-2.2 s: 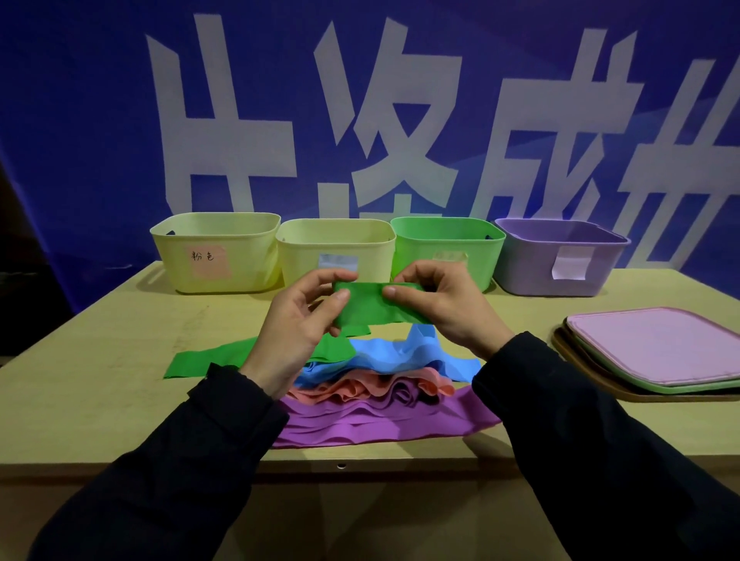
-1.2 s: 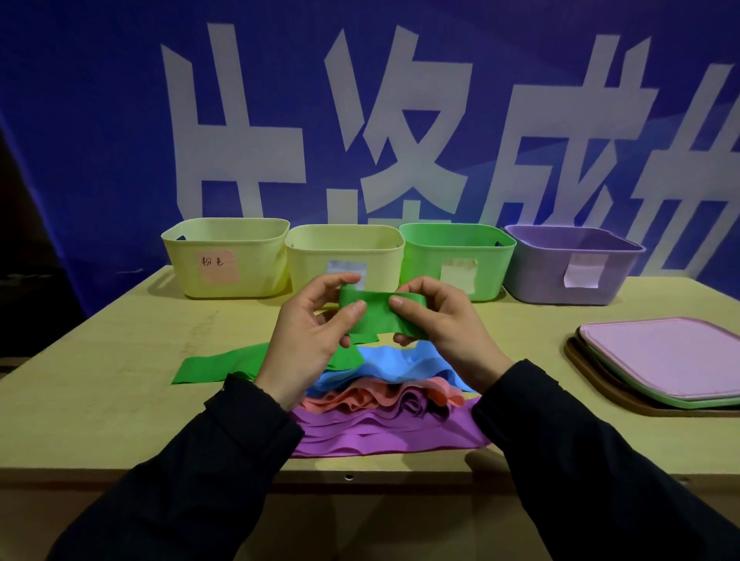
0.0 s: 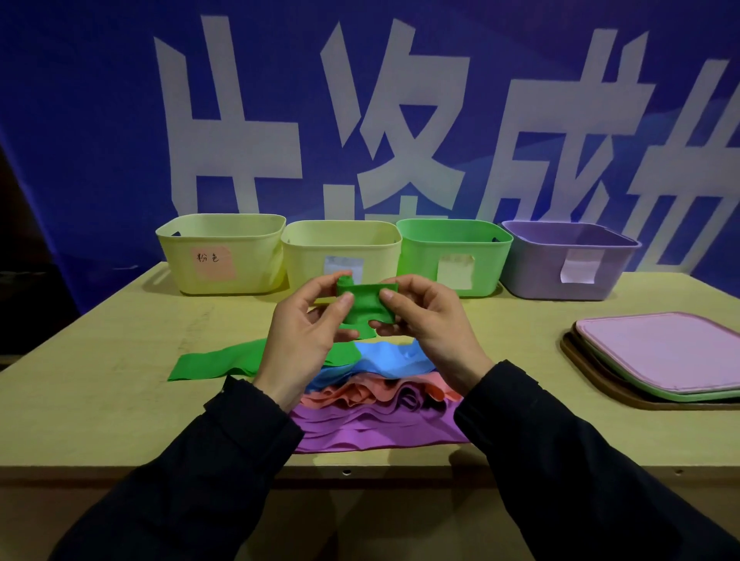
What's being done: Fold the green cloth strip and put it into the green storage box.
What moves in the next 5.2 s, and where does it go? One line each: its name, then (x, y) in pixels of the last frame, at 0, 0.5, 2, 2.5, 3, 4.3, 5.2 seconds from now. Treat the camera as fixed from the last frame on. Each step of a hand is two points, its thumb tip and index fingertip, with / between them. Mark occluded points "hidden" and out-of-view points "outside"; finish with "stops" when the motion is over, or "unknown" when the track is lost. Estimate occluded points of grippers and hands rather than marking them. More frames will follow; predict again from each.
green cloth strip: (367, 303) (365, 302) (407, 286) (437, 242) hidden hidden hidden
green cloth strip: (250, 357) (250, 357) (250, 357) (250, 357) (250, 357) (282, 354) (325, 291)
left hand: (348, 296)/(351, 269) (350, 299)/(358, 272) (397, 281)/(397, 271) (434, 242)/(430, 234) (431, 228)/(432, 225) (239, 353)/(221, 345) (315, 248)/(310, 243)
right hand: (383, 296)/(379, 294) (379, 295)/(378, 289) (418, 288)/(418, 283) (449, 243)/(455, 237) (449, 231)/(448, 231) (340, 332)/(340, 335) (368, 289)/(364, 237)

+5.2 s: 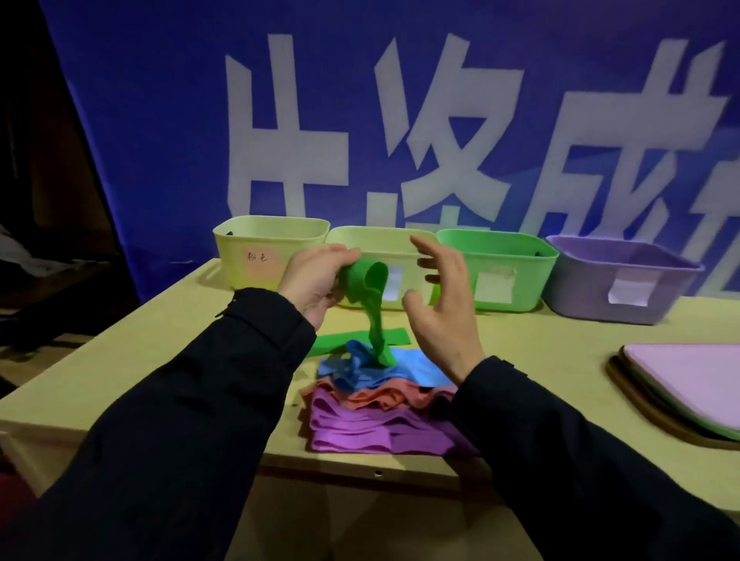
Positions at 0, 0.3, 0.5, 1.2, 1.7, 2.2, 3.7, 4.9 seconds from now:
green cloth strip: (370, 295) (424, 293) (445, 302) (439, 321) (436, 323) (434, 324) (425, 321) (458, 325)
left hand: (361, 254)/(356, 248) (407, 266)/(423, 264) (418, 285)/(430, 273) (424, 280)/(440, 277) (432, 285)/(437, 272) (424, 281)/(437, 280) (414, 286)/(415, 279) (436, 293)/(419, 293)
right hand: (410, 296)/(409, 245) (433, 289)/(430, 255) (444, 267)/(455, 297) (461, 280)/(447, 284) (445, 284)/(441, 278) (441, 288)/(437, 280) (439, 289)/(433, 281) (428, 292)/(448, 283)

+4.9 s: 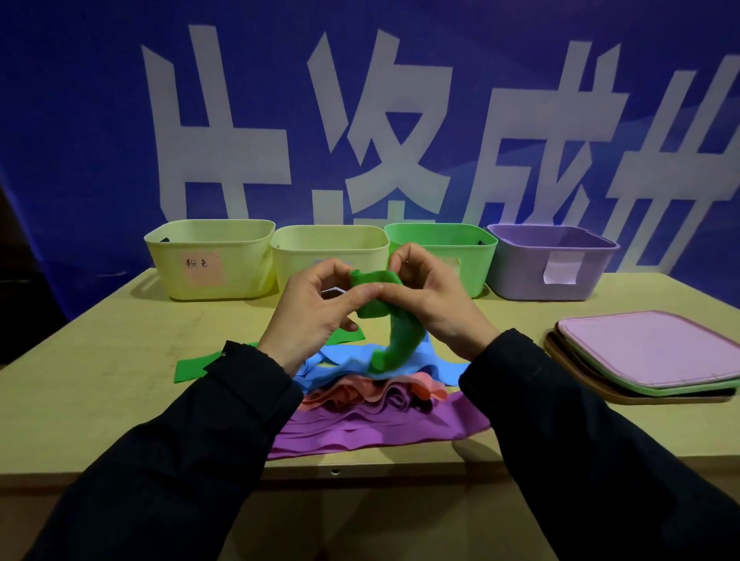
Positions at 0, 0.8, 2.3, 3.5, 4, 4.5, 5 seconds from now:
green cloth strip: (395, 317) (391, 305) (378, 307) (370, 308) (366, 302) (361, 299) (359, 299)
left hand: (377, 288)/(361, 288) (362, 285)/(365, 269) (350, 285)/(361, 266) (346, 288)/(347, 269) (342, 288)/(335, 272) (331, 283)/(343, 267) (334, 285)/(345, 261)
right hand: (369, 287)/(388, 277) (379, 282)/(374, 277) (375, 289)/(392, 295) (380, 296)/(391, 306) (388, 298)/(395, 305) (381, 290)/(386, 297) (375, 291)/(381, 297)

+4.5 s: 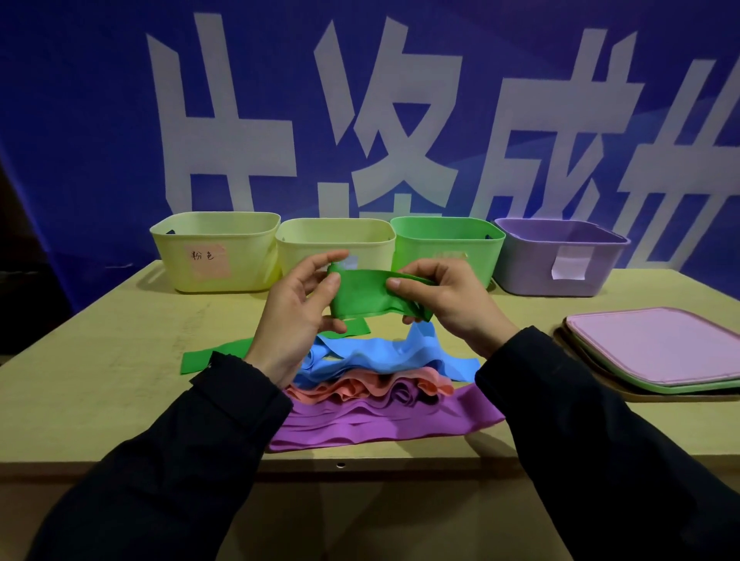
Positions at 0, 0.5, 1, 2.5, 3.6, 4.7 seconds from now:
green cloth strip: (368, 293) (366, 293) (367, 292) (367, 294) (395, 281) (439, 223)
left hand: (338, 276)/(350, 260) (341, 278)/(352, 254) (339, 278)/(352, 254) (355, 280)/(364, 263) (385, 278)/(397, 261) (434, 220)/(427, 221)
right hand: (388, 284)/(393, 290) (382, 285)/(388, 290) (381, 284)/(387, 284) (380, 289)/(376, 290) (408, 276)/(407, 280) (445, 220)/(454, 220)

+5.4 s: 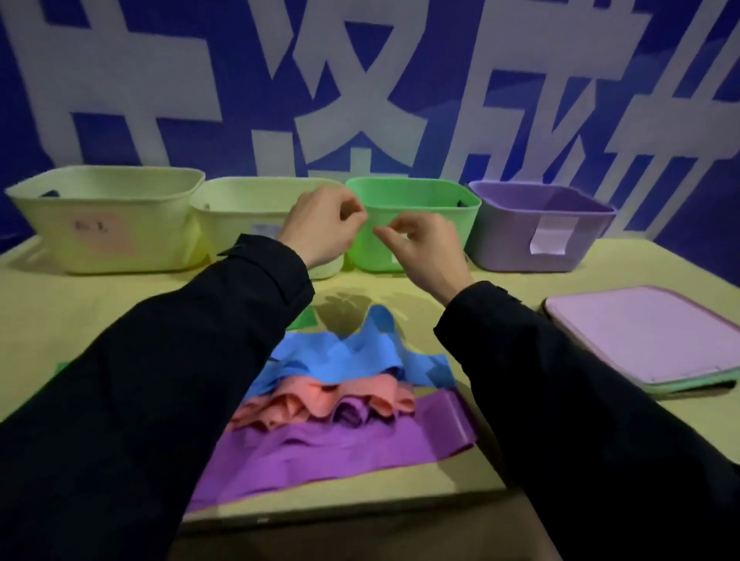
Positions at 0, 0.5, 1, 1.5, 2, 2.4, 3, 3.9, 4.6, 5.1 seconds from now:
green cloth strip: (303, 319) (303, 319) (179, 340) (202, 278) (328, 313) (316, 294) (337, 315) (335, 321) (328, 320) (334, 318)
left hand: (362, 211)/(361, 218) (173, 320)/(171, 327) (114, 361)/(103, 357) (164, 263)/(175, 248) (318, 311)/(331, 290) (318, 296)/(323, 306) (322, 303)/(325, 304) (319, 308)/(327, 300) (312, 306)/(322, 294) (317, 308)/(323, 286)
right hand: (376, 226)/(385, 239) (244, 338)/(240, 340) (249, 353)/(244, 361) (275, 316)/(260, 293) (338, 311)/(344, 287) (323, 307)/(325, 299) (341, 304)/(342, 295) (341, 307)/(340, 303) (333, 310)/(330, 304) (332, 312)/(335, 312)

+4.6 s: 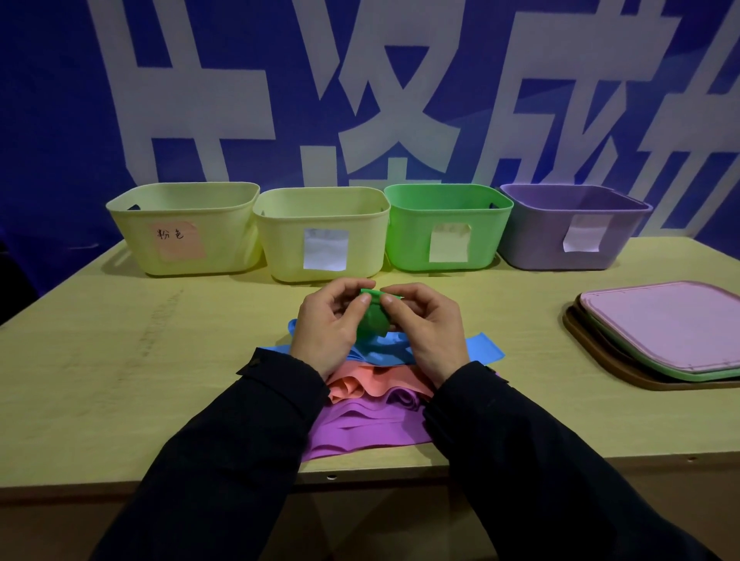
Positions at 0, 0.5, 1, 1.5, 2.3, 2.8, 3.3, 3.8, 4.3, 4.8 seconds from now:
green cloth strip: (373, 313) (379, 313) (370, 318) (377, 313) (378, 314) (376, 311) (372, 305) (373, 303) (381, 304) (384, 301)
left hand: (364, 297)/(374, 287) (369, 299)/(374, 279) (356, 304)/(368, 298) (369, 304)/(370, 295) (370, 301)/(374, 287) (368, 299)/(374, 290) (366, 294)/(371, 280) (368, 287)/(368, 293) (382, 302)/(385, 292) (368, 285)/(375, 270)
right hand: (384, 300)/(381, 295) (383, 302)/(386, 302) (381, 305)/(381, 300) (383, 303)/(384, 289) (382, 305)/(383, 294) (386, 302)/(385, 287) (376, 308)/(382, 284) (389, 316)/(377, 299) (382, 305)/(389, 294) (375, 296)/(369, 285)

